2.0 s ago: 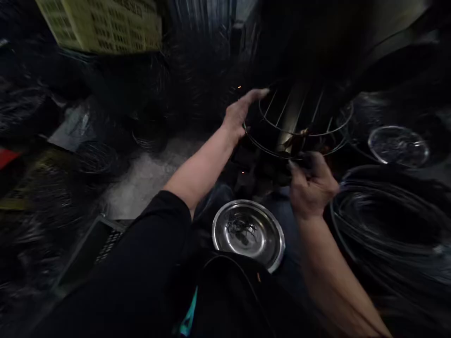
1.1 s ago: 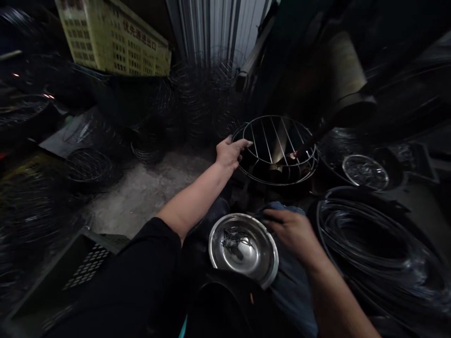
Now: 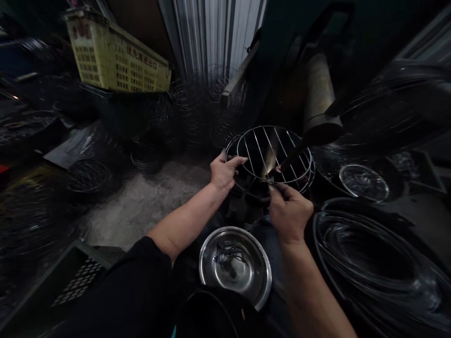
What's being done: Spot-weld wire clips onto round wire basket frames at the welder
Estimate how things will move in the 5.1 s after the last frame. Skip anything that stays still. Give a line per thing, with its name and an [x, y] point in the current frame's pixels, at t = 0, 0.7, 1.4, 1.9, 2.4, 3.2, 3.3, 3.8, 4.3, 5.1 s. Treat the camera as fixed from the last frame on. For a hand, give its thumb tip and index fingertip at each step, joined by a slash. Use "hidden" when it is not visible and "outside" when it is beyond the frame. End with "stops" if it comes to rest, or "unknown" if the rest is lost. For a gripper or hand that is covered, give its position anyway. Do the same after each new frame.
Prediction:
small wire clip: hidden hidden hidden hidden hidden [284, 205] [280, 187] [273, 180] stops
left hand: [247, 158]/[236, 155] [249, 153]/[240, 147] [249, 150]/[240, 142] [251, 148]/[242, 143] unknown
right hand: [271, 186]/[268, 184] [273, 180]/[275, 182] [270, 183]/[271, 182] [271, 181]/[274, 181] [229, 253]/[224, 255] [286, 205]/[286, 201] [282, 190]/[279, 188] [276, 182]/[275, 182] stops

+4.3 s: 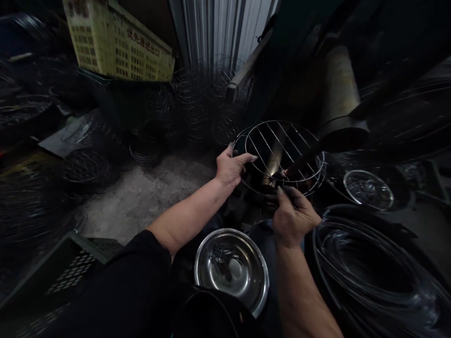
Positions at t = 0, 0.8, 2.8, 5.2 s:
round wire basket frame: [279, 159] [282, 159] [272, 167] hidden
left hand: [260, 155]/[240, 140] [258, 153]/[238, 140] [253, 159]/[237, 153] unknown
right hand: [279, 186]/[281, 187] [279, 185]/[280, 184] [279, 210]/[279, 205] [224, 256]/[219, 257]

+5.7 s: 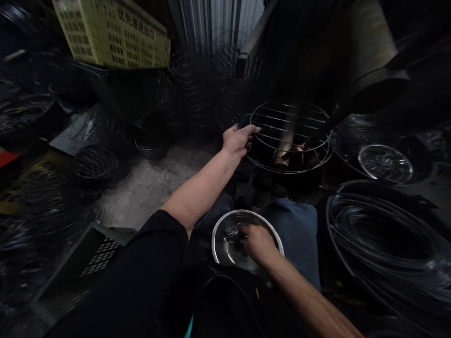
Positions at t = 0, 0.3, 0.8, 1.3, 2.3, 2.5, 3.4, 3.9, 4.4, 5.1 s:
round wire basket frame: [289, 136] [290, 138] [293, 135] [295, 129] [295, 130] [296, 131] [297, 134] [299, 138] [280, 138] [289, 147]
small wire clip: hidden [276, 203] [289, 162] [294, 158] [293, 155] [295, 154] hidden hidden hidden hidden
left hand: [263, 126]/[249, 123] [263, 134]/[250, 130] [268, 132]/[252, 129] [273, 127]/[255, 123] [269, 128]/[254, 127] [268, 128]/[255, 126] [270, 126]/[256, 121] [261, 107]/[252, 108] [251, 128]/[240, 125] [261, 138]/[244, 137]
right hand: [248, 238]/[238, 238] [282, 204]/[274, 201] [291, 163]/[291, 162] [294, 160]/[295, 160] [295, 157]/[297, 159] [297, 154]/[298, 157] [291, 161]/[292, 161] [263, 208]/[259, 203] [237, 236]/[231, 237] [289, 236]/[293, 227]

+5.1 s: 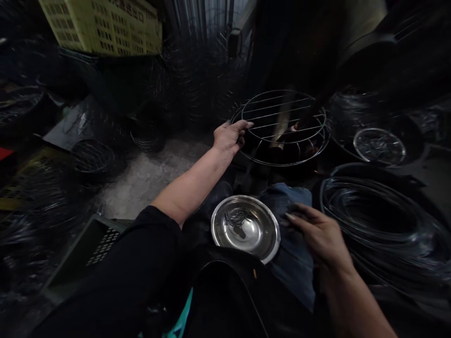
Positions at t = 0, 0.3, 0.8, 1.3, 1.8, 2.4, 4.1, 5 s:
round wire basket frame: [282, 128] [284, 128] [282, 128] [283, 129] [283, 118] [285, 112] [280, 117] [287, 111]
small wire clip: [285, 220] [297, 219] [297, 217] [297, 209] [282, 142] [281, 141] hidden hidden
left hand: [255, 120]/[239, 121] [255, 123]/[240, 124] [254, 124]/[238, 125] [254, 125]/[239, 124] [257, 117]/[242, 118] [257, 112]/[244, 108] [255, 115]/[243, 108] [257, 111]/[248, 107]
right hand: [282, 213]/[286, 206] [294, 214]/[301, 211] [293, 212]/[301, 213] [294, 204]/[297, 201] [284, 145]/[283, 147] [284, 143]/[286, 146] [283, 143]/[279, 146] [286, 139]/[287, 141]

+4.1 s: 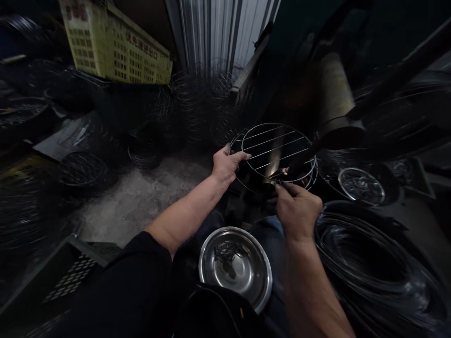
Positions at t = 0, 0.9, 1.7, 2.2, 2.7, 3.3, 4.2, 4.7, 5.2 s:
round wire basket frame: [274, 159] [281, 155] [278, 156] [274, 159] [276, 161] [280, 155] [279, 157] [284, 158] [283, 159]
left hand: [252, 155]/[241, 146] [253, 151]/[245, 146] [254, 150]/[244, 145] [253, 146]/[242, 136] [253, 157]/[245, 147] [258, 152]/[243, 140] [257, 151]/[247, 142] [244, 142]/[245, 144] unknown
right hand: [278, 184]/[274, 184] [280, 181]/[281, 181] [281, 179]/[281, 179] [290, 195]/[294, 192] unknown

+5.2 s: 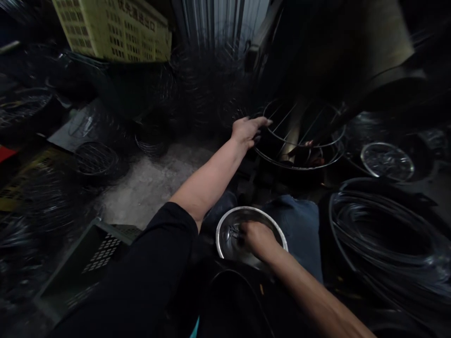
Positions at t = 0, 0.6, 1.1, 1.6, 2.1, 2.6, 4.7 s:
right hand: [249, 231]/[240, 232] [299, 159]/[295, 159] [304, 157]/[305, 160] [304, 154]/[305, 157] [300, 160]/[300, 161] [300, 167]/[299, 162] [296, 159]/[290, 158]

